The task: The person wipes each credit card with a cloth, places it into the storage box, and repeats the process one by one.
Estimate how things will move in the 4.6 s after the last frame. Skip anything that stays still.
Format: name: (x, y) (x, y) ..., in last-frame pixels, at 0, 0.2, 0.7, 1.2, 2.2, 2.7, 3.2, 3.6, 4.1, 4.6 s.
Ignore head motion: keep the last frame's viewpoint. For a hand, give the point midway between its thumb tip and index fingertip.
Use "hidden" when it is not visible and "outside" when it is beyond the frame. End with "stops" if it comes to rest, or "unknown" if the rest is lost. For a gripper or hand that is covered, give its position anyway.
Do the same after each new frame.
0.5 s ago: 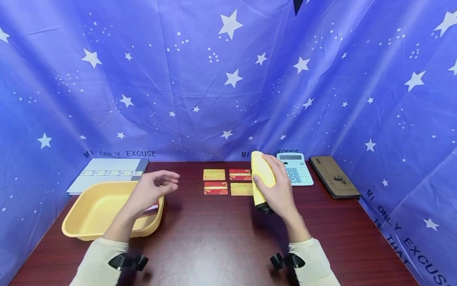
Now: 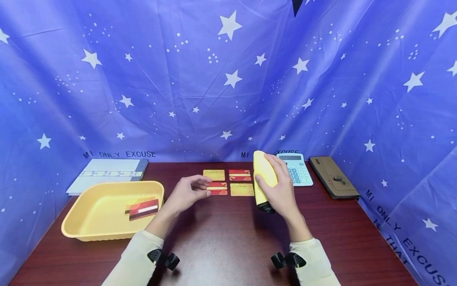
yellow cleaning cloth: (264, 179) (264, 179) (264, 179) (262, 179) (261, 180) (259, 180) (254, 182) (250, 184) (246, 186) (244, 187)
red credit card: (216, 188) (216, 188) (216, 188) (216, 188) (215, 187) (221, 178) (218, 170) (219, 171) (223, 173) (224, 175)
left hand: (213, 189) (215, 187) (212, 188) (211, 190) (210, 189) (215, 177) (211, 170) (211, 169) (216, 172) (218, 173)
right hand: (264, 167) (265, 166) (265, 167) (262, 167) (261, 168) (259, 169) (254, 170) (249, 173) (245, 175) (242, 176)

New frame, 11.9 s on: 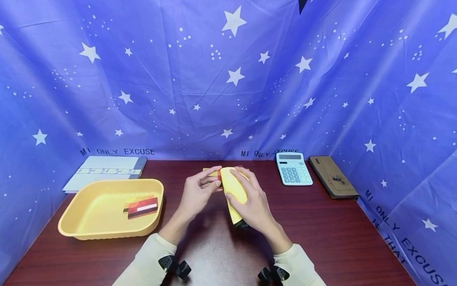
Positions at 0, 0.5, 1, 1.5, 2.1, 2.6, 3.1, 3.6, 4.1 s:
yellow cleaning cloth: (234, 194) (243, 188) (256, 184) stops
red credit card: (220, 178) (226, 178) (231, 179) (198, 175) (154, 179) (139, 194) (138, 202) (136, 204) (142, 203)
left hand: (224, 176) (223, 177) (221, 176) (186, 171) (140, 177) (126, 192) (126, 198) (124, 202) (120, 200)
right hand: (232, 184) (242, 177) (255, 172) stops

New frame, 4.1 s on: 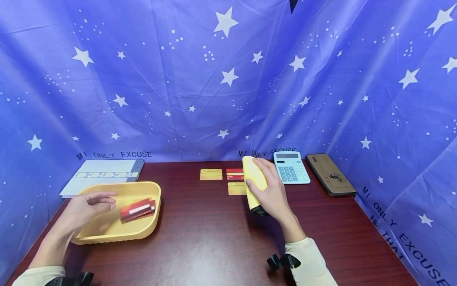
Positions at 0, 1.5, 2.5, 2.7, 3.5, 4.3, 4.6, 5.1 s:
yellow cleaning cloth: (253, 183) (269, 176) (274, 175) (274, 175) (270, 177) (254, 181) (250, 182) (246, 184)
gold credit card: (238, 188) (238, 188) (241, 188) (240, 190) (235, 187) (221, 173) (218, 170) (217, 170)
left hand: (117, 203) (230, 187) (234, 190) (233, 191) (228, 188) (215, 176) (212, 172) (213, 172)
right hand: (253, 171) (270, 165) (275, 163) (275, 163) (270, 164) (253, 170) (250, 172) (245, 174)

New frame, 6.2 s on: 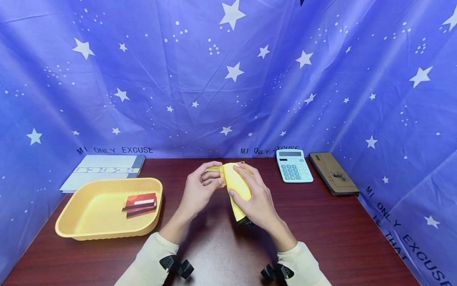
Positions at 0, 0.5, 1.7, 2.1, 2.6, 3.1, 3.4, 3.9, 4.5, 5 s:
yellow cleaning cloth: (237, 191) (237, 190) (256, 180) (256, 180) (256, 180) (255, 180) (256, 180) (253, 181) (249, 184) (244, 187)
gold credit card: (222, 176) (221, 176) (220, 164) (221, 159) (223, 163) (222, 167) (223, 168) (225, 170) (227, 172) (225, 174)
left hand: (226, 173) (226, 173) (211, 166) (208, 166) (211, 165) (211, 167) (212, 164) (215, 167) (219, 169) (223, 171)
right hand: (235, 181) (235, 180) (255, 169) (255, 170) (255, 170) (255, 169) (256, 169) (252, 171) (247, 173) (241, 176)

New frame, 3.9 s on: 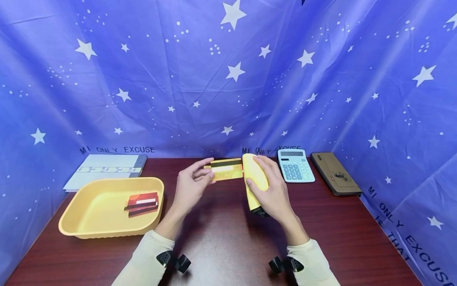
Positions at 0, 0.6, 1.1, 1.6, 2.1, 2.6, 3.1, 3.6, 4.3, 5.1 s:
yellow cleaning cloth: (254, 181) (250, 184) (244, 187) (236, 192) (237, 192) (248, 185) (258, 181) (263, 180) (261, 180) hidden
gold credit card: (226, 169) (228, 172) (226, 174) (221, 176) (222, 176) (228, 173) (231, 172) (203, 167) (153, 177) (138, 202)
left hand: (216, 167) (220, 169) (224, 171) (226, 173) (226, 172) (223, 171) (221, 169) (191, 164) (139, 173) (128, 196)
right hand: (253, 170) (248, 173) (242, 176) (234, 182) (235, 181) (246, 174) (258, 169) stops

